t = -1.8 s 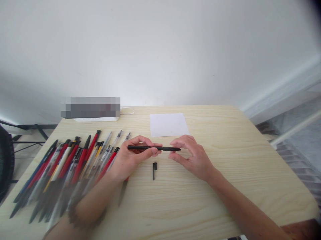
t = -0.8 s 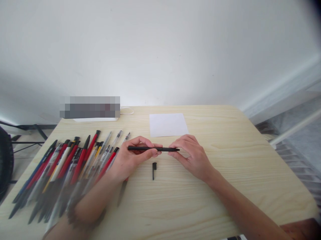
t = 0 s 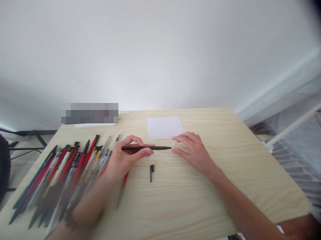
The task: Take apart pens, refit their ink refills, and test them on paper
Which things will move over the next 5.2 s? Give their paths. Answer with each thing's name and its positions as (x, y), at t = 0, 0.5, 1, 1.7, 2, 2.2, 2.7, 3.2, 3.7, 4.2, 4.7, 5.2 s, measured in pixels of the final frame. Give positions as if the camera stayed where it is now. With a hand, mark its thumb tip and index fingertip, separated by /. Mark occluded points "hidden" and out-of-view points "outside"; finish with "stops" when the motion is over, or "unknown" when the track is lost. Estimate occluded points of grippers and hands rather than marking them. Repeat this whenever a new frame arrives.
black pen: (146, 148) (147, 146) (142, 146) (133, 144) (131, 145) (131, 145) (135, 134) (151, 153) (154, 155) (136, 148) (127, 153) (137, 162)
black pen clip cap: (151, 172) (151, 172) (151, 172) (151, 172) (151, 172) (151, 172) (161, 160) (167, 151) (167, 155) (152, 149) (140, 137) (156, 153)
left hand: (152, 149)/(142, 147) (146, 143)/(136, 133) (139, 139)/(134, 126) (129, 135)/(120, 121) (127, 135)/(120, 121) (128, 135)/(120, 120) (140, 139)/(142, 130) (165, 157)/(156, 153) (163, 158)/(162, 154) (151, 147)/(155, 146) (142, 135)/(145, 133) (158, 150)/(159, 149)
right hand: (174, 150)/(173, 141) (176, 146)/(173, 148) (168, 156)/(163, 154) (148, 178)/(144, 165) (146, 188)/(139, 167) (147, 183)/(140, 168) (165, 156)/(157, 156) (172, 150)/(163, 147) (170, 157)/(169, 155) (161, 157)/(158, 152) (162, 157)/(160, 159) (161, 158)/(158, 160)

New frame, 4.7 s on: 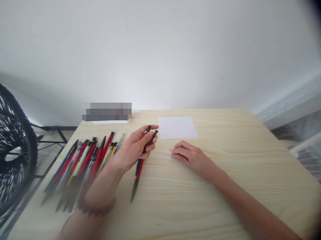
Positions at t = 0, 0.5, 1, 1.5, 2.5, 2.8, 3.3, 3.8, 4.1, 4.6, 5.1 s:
black pen: (142, 149) (152, 159) (152, 159) (151, 159) (155, 148) stops
black pen clip cap: (154, 135) (170, 151) (168, 153) (164, 149) (170, 149) (170, 150) (174, 150) (171, 149) stops
left hand: (157, 132)/(160, 131) (173, 148)/(173, 148) (170, 147)/(172, 147) (166, 145)/(169, 146) (171, 151)/(169, 147) (172, 152)/(170, 149) (171, 148)/(169, 146) (172, 150)/(170, 148) stops
right hand: (175, 156)/(172, 159) (176, 157)/(172, 158) (176, 156)/(171, 155) (177, 154)/(172, 149) (178, 153)/(174, 150) (177, 154)/(174, 151) (181, 151)/(176, 148) (181, 150)/(179, 148) (179, 151)/(176, 149) (178, 153)/(175, 150) (178, 152)/(174, 151)

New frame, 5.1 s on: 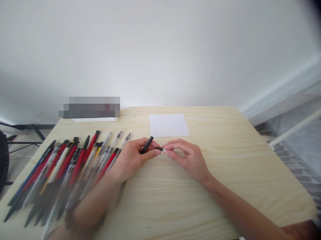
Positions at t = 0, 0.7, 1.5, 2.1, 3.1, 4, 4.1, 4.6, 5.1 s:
black pen: (145, 147) (146, 147) (143, 151) (147, 156) stops
black pen clip cap: (160, 149) (160, 149) (164, 148) (160, 152) (160, 154) (162, 154) (163, 154) (164, 154) (165, 152)
left hand: (162, 151)/(161, 148) (161, 150)/(158, 148) (159, 148)/(159, 150) (161, 155)/(164, 155) (162, 157)/(166, 155) (163, 157)/(166, 157) (163, 155)/(166, 157) (160, 155)/(161, 157) (161, 156)/(163, 156)

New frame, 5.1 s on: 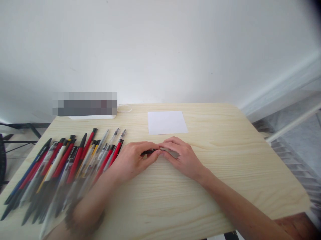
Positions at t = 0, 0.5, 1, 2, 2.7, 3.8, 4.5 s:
black pen clip cap: (162, 149) (167, 143) (169, 144) (166, 142) (163, 150) (160, 149) (162, 143)
right hand: (163, 153)/(157, 147) (168, 148)/(163, 145) (171, 148)/(167, 143) (172, 146)/(170, 140) (169, 154)/(167, 149) (166, 154)/(166, 151) (168, 150)/(168, 147)

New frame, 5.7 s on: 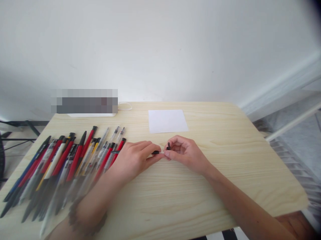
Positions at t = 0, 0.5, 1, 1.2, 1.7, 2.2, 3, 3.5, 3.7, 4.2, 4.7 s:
black pen: (152, 153) (152, 151) (152, 152) (155, 153) (158, 153) (156, 154) (145, 150) (151, 153) (149, 153) stops
black pen clip cap: (169, 147) (171, 143) (171, 143) (169, 143) (168, 144) (165, 144) (161, 145) (163, 152) stops
left hand: (162, 155)/(158, 153) (162, 153)/(162, 151) (162, 154)/(164, 150) (162, 156)/(166, 149) (163, 156)/(166, 148) (162, 155)/(165, 150) (160, 151)/(159, 144) (162, 155)/(164, 150) (162, 154)/(164, 151) (162, 156)/(165, 151) (160, 155)/(163, 152)

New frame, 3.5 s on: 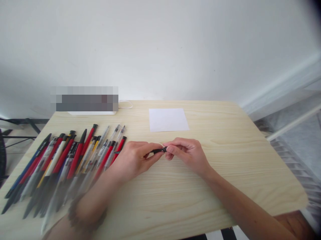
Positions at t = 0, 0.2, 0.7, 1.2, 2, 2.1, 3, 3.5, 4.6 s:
black pen: (151, 151) (149, 152) (148, 153) (147, 153) (148, 155) (149, 157) (157, 155) (162, 156) (124, 150)
black pen clip cap: (163, 150) (162, 149) (161, 150) (161, 149) (160, 153) (161, 154) (165, 154) (166, 156) (167, 161)
left hand: (162, 153)/(164, 149) (162, 153)/(164, 150) (162, 154)/(165, 149) (160, 153)/(163, 151) (162, 157)/(165, 155) (163, 158)/(165, 156) (169, 160)/(164, 159) (171, 161)/(163, 159) (170, 163)/(168, 163)
right hand: (169, 149)/(164, 148) (169, 149)/(165, 147) (167, 152)/(165, 149) (168, 152)/(165, 150) (165, 157)/(165, 155) (165, 158)/(167, 155) (168, 156)/(169, 157) (168, 158)/(171, 159) (172, 150)/(172, 156)

